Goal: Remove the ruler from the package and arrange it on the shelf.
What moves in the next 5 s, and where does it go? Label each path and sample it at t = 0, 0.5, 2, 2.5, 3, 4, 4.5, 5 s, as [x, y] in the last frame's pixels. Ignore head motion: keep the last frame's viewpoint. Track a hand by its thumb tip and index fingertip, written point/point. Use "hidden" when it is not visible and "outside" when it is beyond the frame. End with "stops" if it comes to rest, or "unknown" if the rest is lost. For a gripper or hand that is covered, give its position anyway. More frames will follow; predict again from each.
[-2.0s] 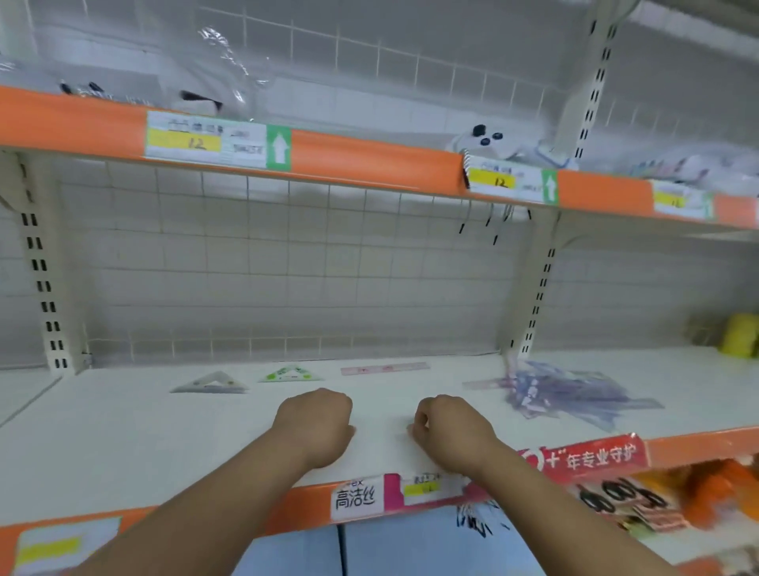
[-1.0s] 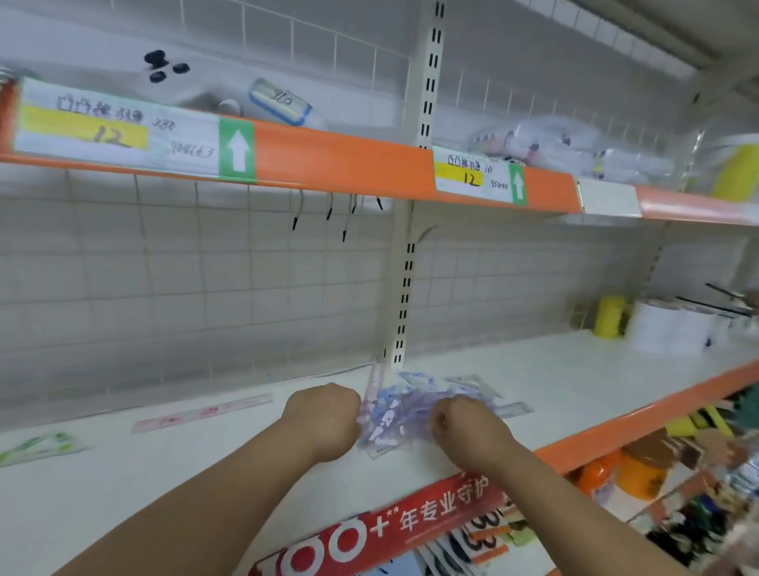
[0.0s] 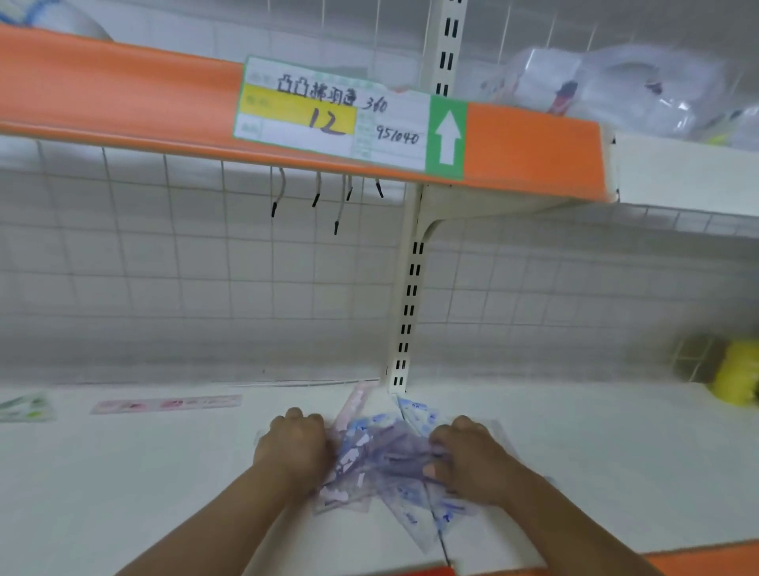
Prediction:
pink-patterned clear triangle ruler: hidden hidden hidden hidden hidden [360, 449] [359, 446] [324, 451]
clear straight ruler: hidden hidden hidden hidden hidden [417, 473] [411, 476] [388, 459]
left hand: [324, 441]/[315, 431] [347, 443]/[320, 434] [355, 462]/[335, 456] [333, 418]/[332, 426] [376, 479]/[354, 431] [386, 480]/[356, 435] [384, 487]/[356, 445] [329, 480]/[314, 432]
right hand: [423, 466]/[433, 452] [423, 462]/[430, 445] [421, 476]/[422, 455] [452, 448]/[442, 457] [438, 475]/[423, 452] [438, 483]/[412, 462] [437, 478]/[426, 461] [417, 465]/[400, 442]

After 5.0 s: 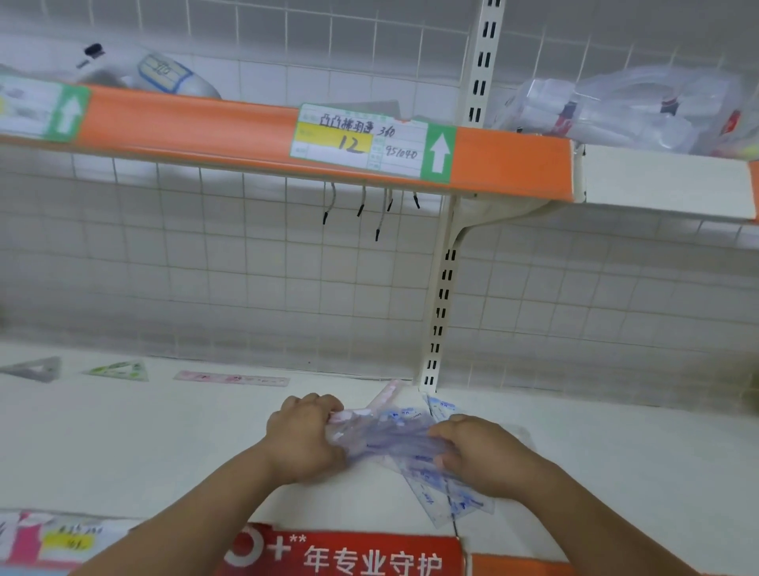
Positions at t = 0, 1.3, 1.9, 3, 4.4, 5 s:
pink-patterned clear triangle ruler: [352, 425] outside outside outside outside outside
clear straight ruler: [409, 443] outside outside outside outside outside
pile of bluish packaged rulers: [409, 445] [411, 430] [411, 430] [411, 430] hidden hidden
left hand: [354, 449]/[345, 410] outside outside outside outside outside
right hand: [436, 450]/[423, 430] [61, 458]/[90, 421] [53, 409]/[77, 384] outside/[11, 423] outside outside

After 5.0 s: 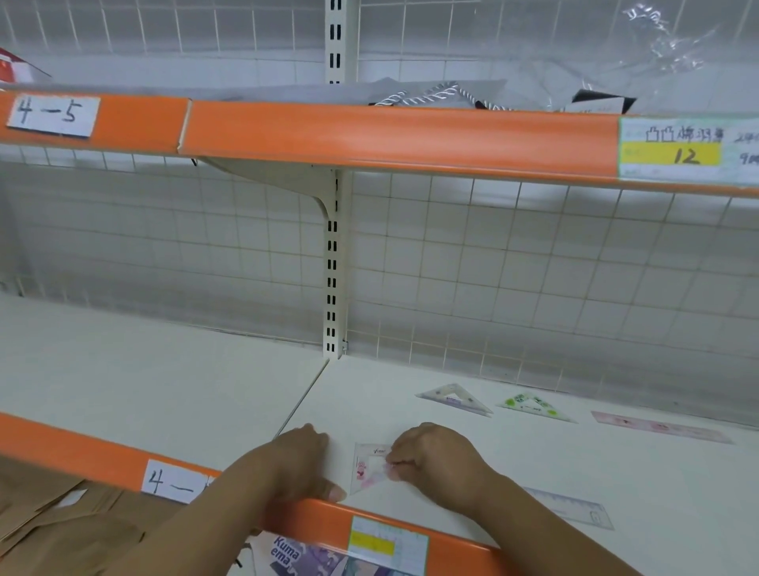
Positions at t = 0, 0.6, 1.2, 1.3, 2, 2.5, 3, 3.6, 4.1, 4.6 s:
pink-patterned clear triangle ruler: [370, 464] [367, 437] [364, 434] [363, 433] [348, 389] [343, 384] [346, 383] [342, 387] [354, 385] [354, 385]
clear straight ruler: [566, 507] [566, 507] [566, 507] [566, 507] [566, 507] [566, 507] [566, 507] [566, 507] [566, 507] [535, 494]
left hand: [347, 489]/[331, 439] [346, 491]/[327, 447] [346, 489]/[326, 447] [346, 489]/[326, 447] [344, 486]/[326, 437] [340, 489]/[323, 433] [324, 454]/[301, 438] [323, 453]/[300, 442] [378, 455]/[358, 434] [434, 469]/[415, 433]
right hand: [388, 463]/[386, 461] [398, 438]/[390, 444] [371, 440]/[375, 433] [371, 439]/[375, 431] [357, 402]/[358, 389] [356, 392]/[349, 398] [360, 388]/[353, 395] [359, 387]/[350, 390] [419, 407]/[413, 396] [544, 498]/[539, 480]

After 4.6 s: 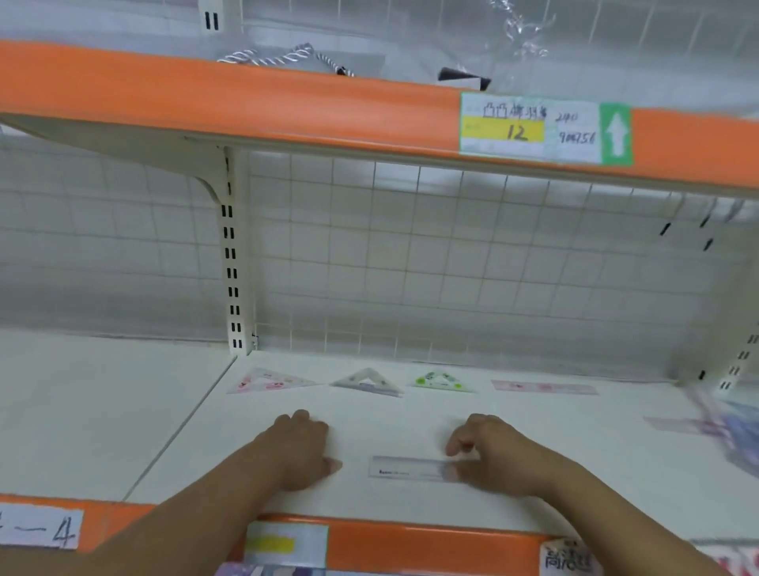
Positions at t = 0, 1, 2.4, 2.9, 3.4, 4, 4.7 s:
clear straight ruler: [415, 469] [413, 444] [250, 416] [253, 418] [257, 419] [263, 415] [263, 415]
left hand: [341, 457]/[326, 423] [346, 463]/[330, 429] [228, 478]/[210, 461] [229, 481]/[209, 458] [231, 456]/[221, 443] [334, 457]/[319, 447] [528, 470]/[500, 458]
right hand: [443, 468]/[441, 452] [426, 460]/[418, 417] [261, 427]/[267, 406] [263, 426]/[269, 404] [281, 410]/[296, 402] [378, 449]/[400, 459] [580, 470]/[602, 488]

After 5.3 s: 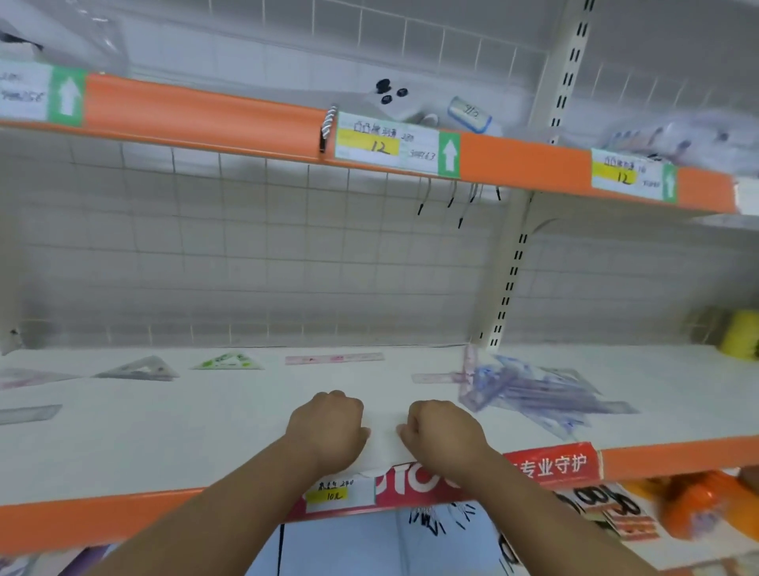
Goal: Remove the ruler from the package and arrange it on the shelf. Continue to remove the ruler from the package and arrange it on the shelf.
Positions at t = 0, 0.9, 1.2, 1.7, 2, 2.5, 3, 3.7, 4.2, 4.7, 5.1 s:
pile of bluish packaged rulers: [536, 393] [536, 393] [510, 396] [514, 397] [513, 398] [517, 398] [511, 396] [510, 396] [515, 393] [526, 398] [532, 394]
left hand: [367, 417]/[348, 418] [461, 396]/[444, 392] [475, 389]/[458, 381] [484, 395]/[470, 382] [483, 396]/[468, 378] [478, 391]/[471, 381] [473, 392]/[465, 385] [476, 393]/[469, 386] [483, 395]/[475, 387] [486, 399]/[474, 382] [495, 388]/[484, 371]
right hand: [399, 421]/[416, 435] [519, 392]/[518, 399] [552, 378]/[546, 369] [549, 384]/[540, 380] [544, 383]/[540, 379] [553, 374]/[548, 380] [527, 383]/[526, 378] [522, 388]/[509, 374] [531, 390]/[523, 374] [550, 389]/[534, 378] [558, 370]/[544, 354]

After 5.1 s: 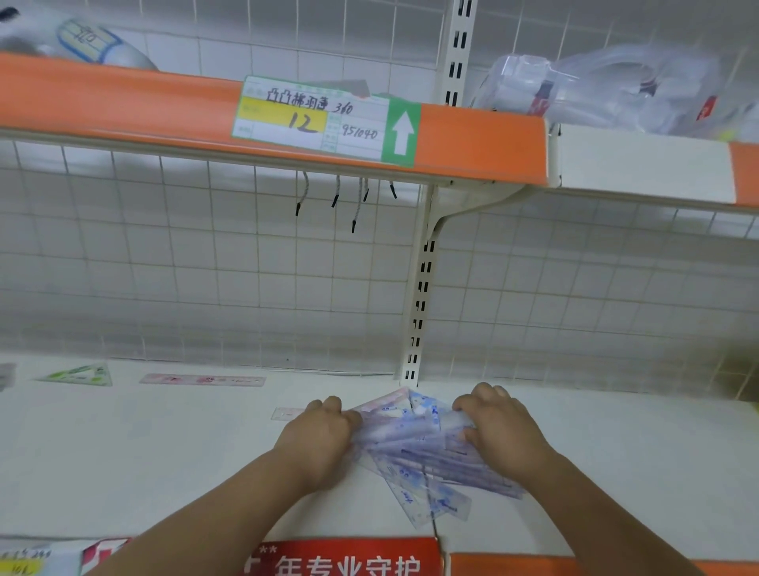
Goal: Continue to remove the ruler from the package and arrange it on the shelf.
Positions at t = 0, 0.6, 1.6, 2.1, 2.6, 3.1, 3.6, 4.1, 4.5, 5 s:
clear straight ruler: [382, 432] [373, 425] [76, 475] outside outside outside outside outside outside outside
clear straight ruler: [429, 423] [414, 414] [163, 456] outside outside outside outside outside outside outside
left hand: [355, 436]/[357, 412] [304, 429]/[325, 410] outside outside outside outside outside outside outside outside
right hand: [458, 420]/[449, 397] [449, 421]/[446, 403] [226, 455]/[238, 429] outside/[14, 478] outside outside outside outside outside outside

